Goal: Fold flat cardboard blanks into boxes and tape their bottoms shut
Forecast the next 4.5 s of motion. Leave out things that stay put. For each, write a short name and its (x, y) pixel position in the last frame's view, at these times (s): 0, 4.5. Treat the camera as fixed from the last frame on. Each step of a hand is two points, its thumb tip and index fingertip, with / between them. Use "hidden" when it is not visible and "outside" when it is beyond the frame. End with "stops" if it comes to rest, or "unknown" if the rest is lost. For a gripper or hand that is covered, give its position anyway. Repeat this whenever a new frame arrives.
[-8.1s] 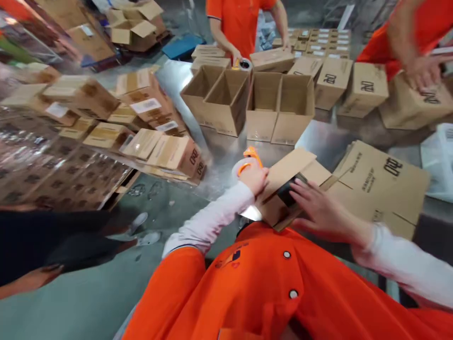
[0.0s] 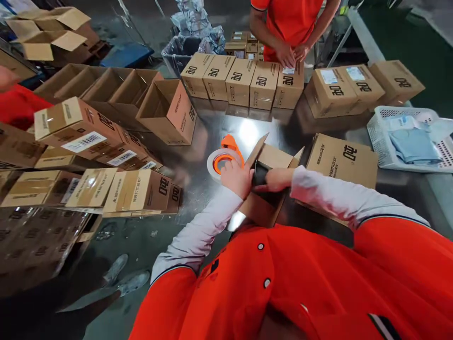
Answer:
orange tape dispenser: (225, 158) (219, 207)
brown cardboard box: (269, 181) (240, 125)
left hand: (250, 170)/(244, 164) (223, 207)/(216, 199)
right hand: (254, 196)/(271, 192) (241, 103)/(247, 101)

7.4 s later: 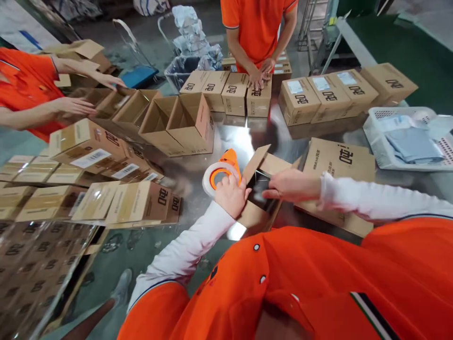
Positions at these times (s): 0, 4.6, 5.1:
orange tape dispenser: (222, 173) hidden (236, 214)
brown cardboard box: (265, 189) (228, 122) (213, 132)
right hand: (258, 196)/(270, 192) (222, 124)/(225, 118) unknown

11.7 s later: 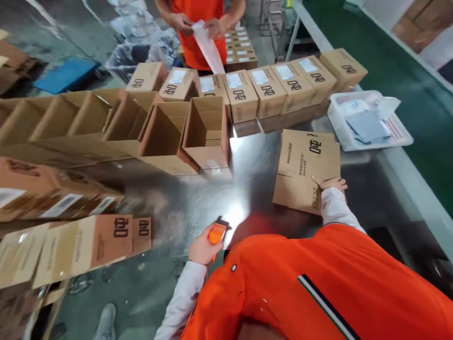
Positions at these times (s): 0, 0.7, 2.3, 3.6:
orange tape dispenser: (218, 232) (250, 191) (223, 198) (244, 198)
brown cardboard box: (308, 170) hidden (257, 218) (256, 204)
left hand: (221, 239)/(218, 223) (263, 195)/(251, 187) (240, 210)/(235, 208) (246, 220)/(237, 195)

